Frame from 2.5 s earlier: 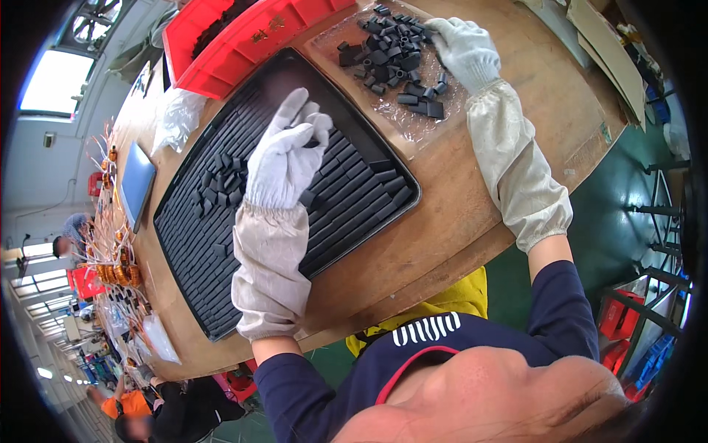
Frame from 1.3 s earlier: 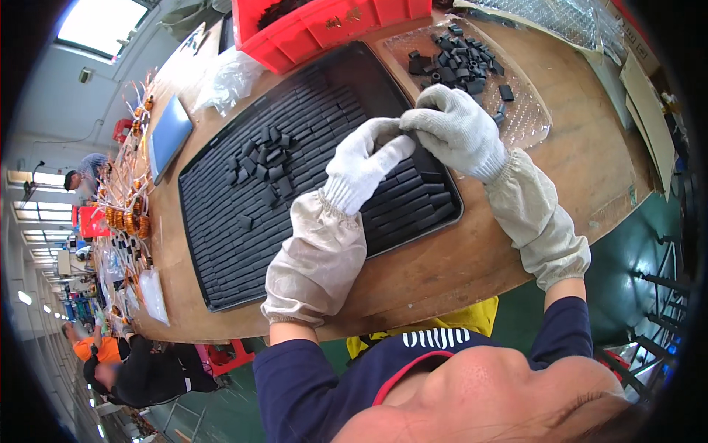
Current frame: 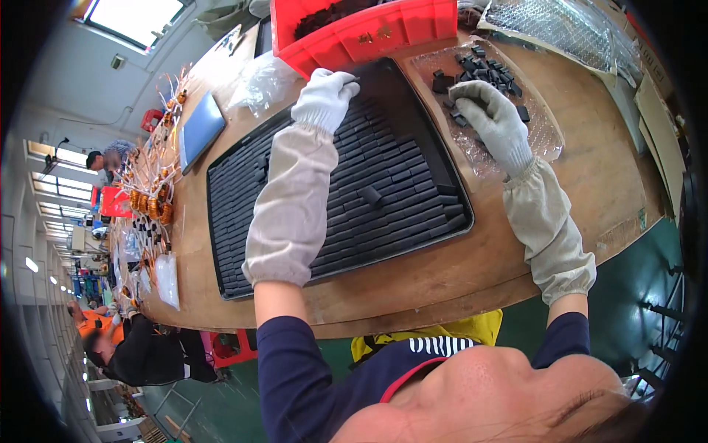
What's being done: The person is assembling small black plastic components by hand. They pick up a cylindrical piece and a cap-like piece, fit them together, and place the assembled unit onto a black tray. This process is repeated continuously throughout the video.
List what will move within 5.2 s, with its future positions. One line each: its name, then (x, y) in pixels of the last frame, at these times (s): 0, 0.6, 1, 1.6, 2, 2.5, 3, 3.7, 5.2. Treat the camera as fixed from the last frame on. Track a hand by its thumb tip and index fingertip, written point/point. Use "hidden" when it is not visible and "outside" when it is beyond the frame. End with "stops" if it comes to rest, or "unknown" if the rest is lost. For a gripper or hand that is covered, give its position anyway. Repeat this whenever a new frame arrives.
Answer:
small black plastic sleeve: hidden hidden hidden (411, 145) (430, 143) (440, 134) (440, 141) hidden hidden
left hand: (355, 86)/(351, 79) (361, 91)/(365, 78) (394, 129)/(400, 107) (404, 131)/(416, 115) (416, 136)/(428, 123) (437, 142)/(438, 135) (433, 146)/(437, 139) (371, 107)/(372, 91) (284, 216)/(265, 200)
right hand: (459, 104)/(450, 93) (524, 87)/(526, 82) (491, 106)/(492, 96) (489, 100)/(490, 91) (447, 146)/(434, 137) (452, 132)/(444, 121) (447, 137)/(442, 129) (469, 111)/(468, 101) (472, 110)/(469, 101)

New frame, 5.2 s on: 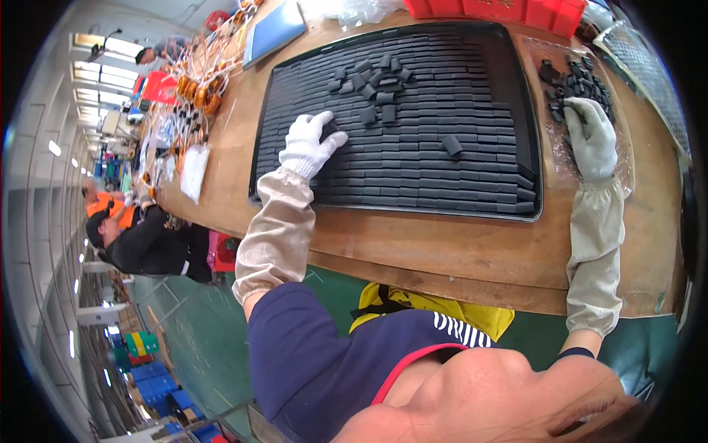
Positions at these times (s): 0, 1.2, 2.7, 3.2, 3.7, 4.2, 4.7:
left hand: (342, 136)/(327, 115) (388, 61)/(384, 52) (495, 89)/(509, 96) (490, 86)/(499, 91) (501, 95)/(502, 95) (485, 68)/(488, 70) (401, 43)/(425, 41)
right hand: (568, 110)/(568, 100) (562, 111)/(562, 102) (555, 90)/(558, 84) (547, 84)/(545, 74) (519, 97)/(515, 85) (522, 91)/(516, 75) (520, 81)/(497, 57)

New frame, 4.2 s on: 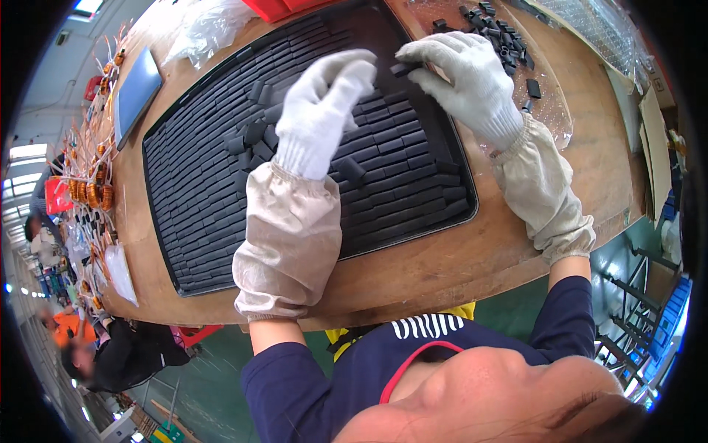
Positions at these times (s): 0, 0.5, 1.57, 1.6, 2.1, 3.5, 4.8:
small black plastic sleeve: hidden hidden hidden hidden (411, 75) (413, 74) (393, 83)
left hand: (364, 63)/(369, 61) (254, 66)/(282, 52) (340, 55)/(394, 80) (352, 61)/(402, 89) (409, 81)/(413, 87) (416, 87)/(410, 81) (409, 96)/(399, 76)
right hand: (418, 72)/(407, 55) (413, 61)/(377, 41) (386, 107)/(368, 74) (388, 117)/(372, 84) (436, 73)/(414, 59) (460, 42)/(448, 26) (437, 82)/(394, 60)

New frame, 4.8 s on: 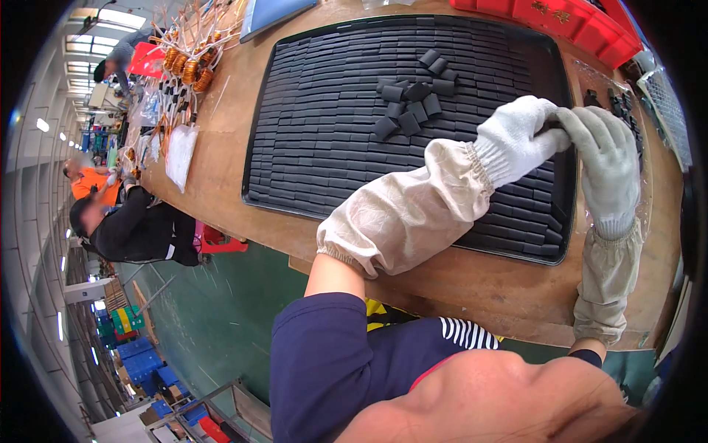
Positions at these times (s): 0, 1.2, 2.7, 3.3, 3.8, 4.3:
small black plastic sleeve: (555, 124) (569, 150) hidden hidden hidden hidden
small black plastic sleeve: hidden hidden hidden (525, 152) (555, 141) (550, 122)
left hand: (563, 142)/(560, 121) (565, 150)/(561, 139) (548, 100)/(555, 111) (541, 91)/(561, 124) (545, 115)/(563, 136) (539, 117)/(549, 121)
right hand: (584, 144)/(567, 108) (574, 156)/(573, 140) (565, 205)/(567, 190) (568, 185)/(567, 170) (569, 143)/(573, 134) (622, 151)/(624, 141)

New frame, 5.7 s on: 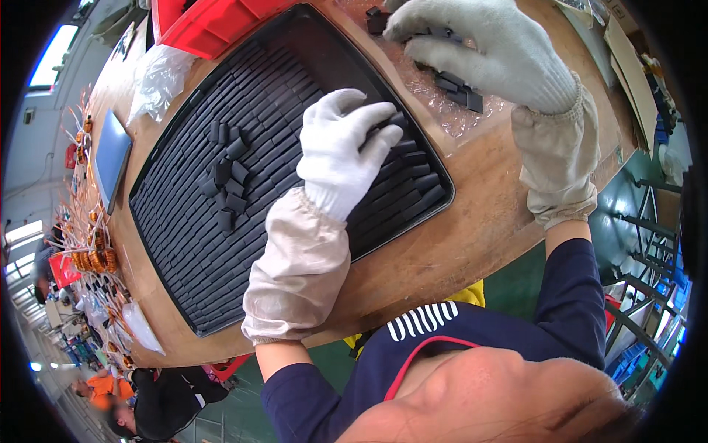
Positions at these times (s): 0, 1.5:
left hand: (391, 133)/(388, 112) (246, 118)/(228, 109)
right hand: (422, 56)/(407, 34) (441, 45)/(427, 30)

